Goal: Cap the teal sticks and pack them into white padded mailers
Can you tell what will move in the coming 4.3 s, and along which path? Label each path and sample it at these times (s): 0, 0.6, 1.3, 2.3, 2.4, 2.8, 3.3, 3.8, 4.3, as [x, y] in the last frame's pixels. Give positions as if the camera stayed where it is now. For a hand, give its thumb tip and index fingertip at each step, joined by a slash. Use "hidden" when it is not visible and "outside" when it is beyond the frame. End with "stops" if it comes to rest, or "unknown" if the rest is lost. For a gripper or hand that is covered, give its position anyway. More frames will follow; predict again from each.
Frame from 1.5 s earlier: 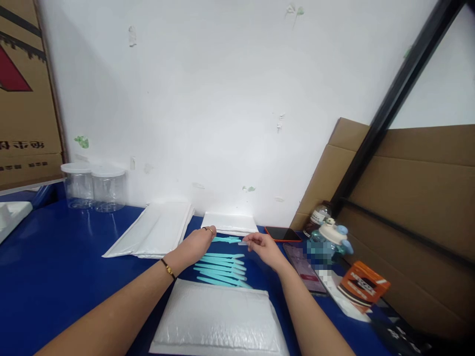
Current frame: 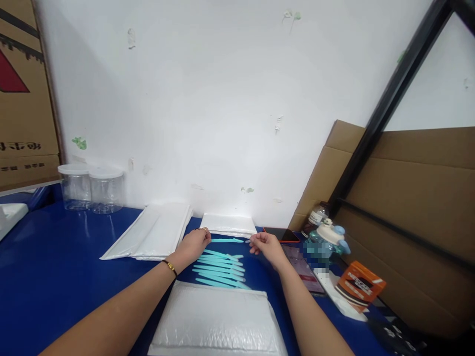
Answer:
white padded mailer: [217, 320] [217, 320] [217, 320] [217, 320] [217, 320] [217, 320] [217, 320] [218, 335] [237, 311]
bunch of teal sticks: [220, 270] [220, 270] [222, 268] [243, 244] [245, 237] [231, 246] [304, 255] [393, 313] [363, 292]
teal stick: [226, 240] [231, 239] [224, 251] hidden hidden hidden hidden hidden hidden
left hand: [209, 239]/[209, 242] [214, 238]/[212, 243] [218, 260]/[220, 244] [229, 253]/[232, 245] [238, 245]/[239, 241] [240, 247]/[238, 248] [262, 340]/[266, 260] outside/[267, 305] outside/[287, 305]
right hand: [250, 238]/[252, 240] [255, 232]/[254, 237] [243, 249]/[242, 252] [254, 227]/[247, 227] [257, 218]/[248, 216] [227, 228]/[228, 214] [295, 235]/[286, 239] [372, 268]/[364, 267] [343, 225]/[329, 238]

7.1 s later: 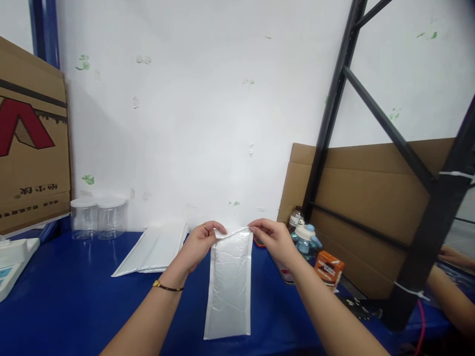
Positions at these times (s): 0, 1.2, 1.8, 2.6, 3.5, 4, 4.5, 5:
white padded mailer: [229, 284] [222, 302] [226, 255] [237, 224] stops
white padded mailer: [164, 246] [164, 246] [164, 246] [170, 244] [213, 242] [224, 224] [220, 222] [202, 221]
left hand: [224, 237]/[225, 234] [226, 245]/[228, 231] [218, 253]/[220, 249] [185, 249]/[178, 230] [191, 225]/[211, 239] [223, 214]/[209, 197] [221, 214]/[212, 198] [189, 213]/[191, 207]
right hand: [253, 230]/[249, 231] [245, 252]/[242, 249] [253, 226]/[253, 224] [255, 233]/[246, 225] [243, 233]/[239, 236] [235, 237]/[230, 241] [236, 239]/[230, 248] [241, 238]/[243, 246]

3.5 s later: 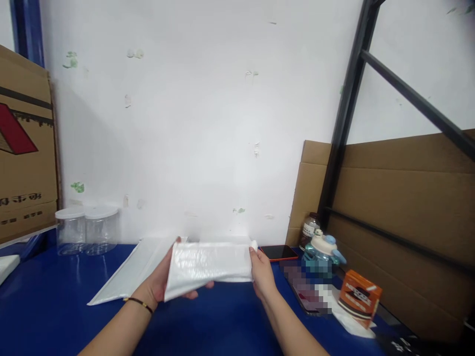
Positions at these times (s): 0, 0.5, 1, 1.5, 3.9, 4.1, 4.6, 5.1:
white padded mailer: [211, 267] [224, 243] [218, 239] [195, 239] [214, 238] [221, 235] [220, 239] [220, 239]
bunch of teal sticks: hidden hidden [241, 276] [242, 264] [230, 290] stops
teal stick: hidden hidden hidden hidden hidden hidden [254, 265] [227, 267]
left hand: [185, 242]/[210, 257] [224, 228]/[207, 206] [221, 228]/[210, 207] [183, 227]/[186, 219] [195, 232]/[194, 235] [208, 235]/[203, 237] [226, 282]/[225, 264] [224, 275]/[225, 266]
right hand: [250, 248]/[244, 252] [240, 253]/[235, 257] [242, 255]/[235, 267] [247, 253]/[250, 263] [273, 246]/[273, 244] [280, 242]/[281, 240] [266, 245]/[265, 250] [244, 261]/[244, 264]

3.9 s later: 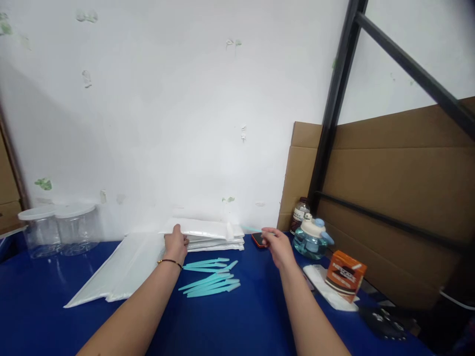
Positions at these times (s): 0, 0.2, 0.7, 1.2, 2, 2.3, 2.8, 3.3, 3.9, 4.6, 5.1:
teal stick: hidden hidden [241, 254] [214, 258] [210, 265] stops
teal stick: hidden hidden hidden hidden [211, 279] [213, 274] [211, 269] [211, 269] [211, 269] hidden hidden
teal stick: hidden hidden hidden hidden hidden [210, 285] [213, 283] [210, 273] [213, 273] hidden hidden
teal stick: hidden hidden hidden hidden hidden hidden hidden [215, 290] [215, 277] [211, 276] hidden
left hand: [181, 225]/[181, 228] [196, 227]/[191, 229] [214, 273]/[214, 255] [211, 266]/[213, 256] [206, 273]/[206, 270] [204, 274]/[203, 277] [206, 285]/[205, 281] [200, 274]/[199, 270] [206, 276]/[205, 279] [201, 289]/[201, 282] [194, 282]/[195, 271]
right hand: [261, 234]/[262, 231] [268, 229]/[269, 227] [253, 233]/[253, 238] [231, 251]/[232, 253] [227, 274]/[229, 271] [229, 275]/[231, 275] [224, 284]/[225, 282] [235, 270]/[237, 269] [231, 282]/[232, 279] [223, 290]/[225, 287] [233, 279]/[235, 274]

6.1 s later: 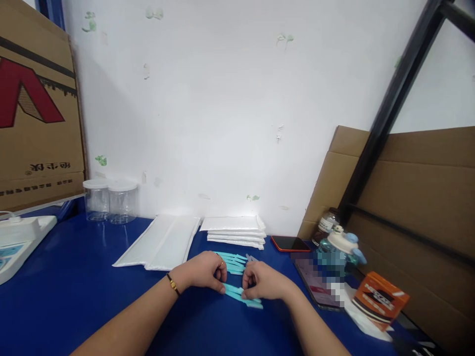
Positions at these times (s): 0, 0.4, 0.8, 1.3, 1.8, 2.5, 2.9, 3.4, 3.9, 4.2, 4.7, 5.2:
teal stick: [232, 289] [228, 270] hidden hidden hidden hidden hidden hidden hidden hidden hidden hidden
teal stick: hidden [235, 293] [235, 291] [230, 272] [232, 278] stops
teal stick: [239, 299] [239, 299] [239, 299] [239, 299] [236, 293] [223, 287] [230, 289] [230, 286] [230, 255] [231, 258] [233, 260] [226, 297]
clear plastic cap: hidden hidden hidden hidden hidden [260, 282] [256, 280] [255, 281] [253, 254] [249, 250] [245, 259] [248, 297]
left hand: [225, 294]/[224, 283] [218, 271]/[215, 269] [228, 287]/[227, 278] [216, 270]/[216, 268] [223, 293]/[227, 295] [218, 279]/[219, 280] [221, 296]/[221, 284] [214, 285]/[218, 288] [229, 262]/[222, 266] [226, 265]/[215, 272] [225, 268]/[216, 275] [231, 283]/[230, 282]
right hand: [245, 300]/[246, 293] [256, 270]/[256, 273] [253, 302]/[254, 297] [261, 275]/[261, 274] [254, 303]/[250, 300] [265, 268]/[263, 272] [261, 283]/[260, 279] [265, 285]/[260, 286] [257, 254]/[257, 258] [257, 249]/[252, 251] [250, 257]/[246, 259] [253, 303]/[250, 299]

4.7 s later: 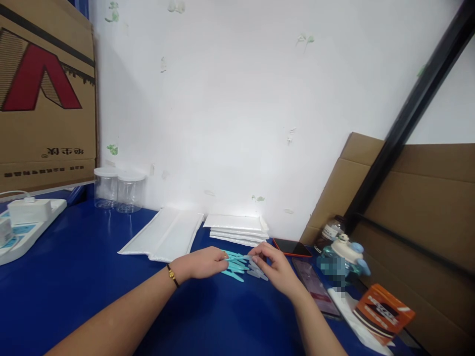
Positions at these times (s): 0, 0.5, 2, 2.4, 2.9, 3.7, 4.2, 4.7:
teal stick: [233, 275] [233, 275] [234, 280] [221, 287] stops
teal stick: [236, 257] [227, 293] stops
teal stick: hidden hidden hidden [233, 267] [233, 267] [233, 262] [235, 267] [229, 285]
clear plastic cap: [249, 258] [248, 296] stops
left hand: [228, 264]/[218, 271] [233, 280]/[231, 279] [226, 280]/[225, 280] [225, 269]/[225, 262] [224, 266]/[222, 267] [230, 264]/[228, 260] [234, 270]/[232, 266] [226, 274]/[226, 269]
right hand: [254, 256]/[249, 257] [253, 302]/[251, 297] [248, 280]/[246, 286] [264, 266]/[261, 268] [266, 281]/[262, 278] [256, 265]/[258, 266] [249, 272]/[248, 271] [266, 271]/[261, 270]

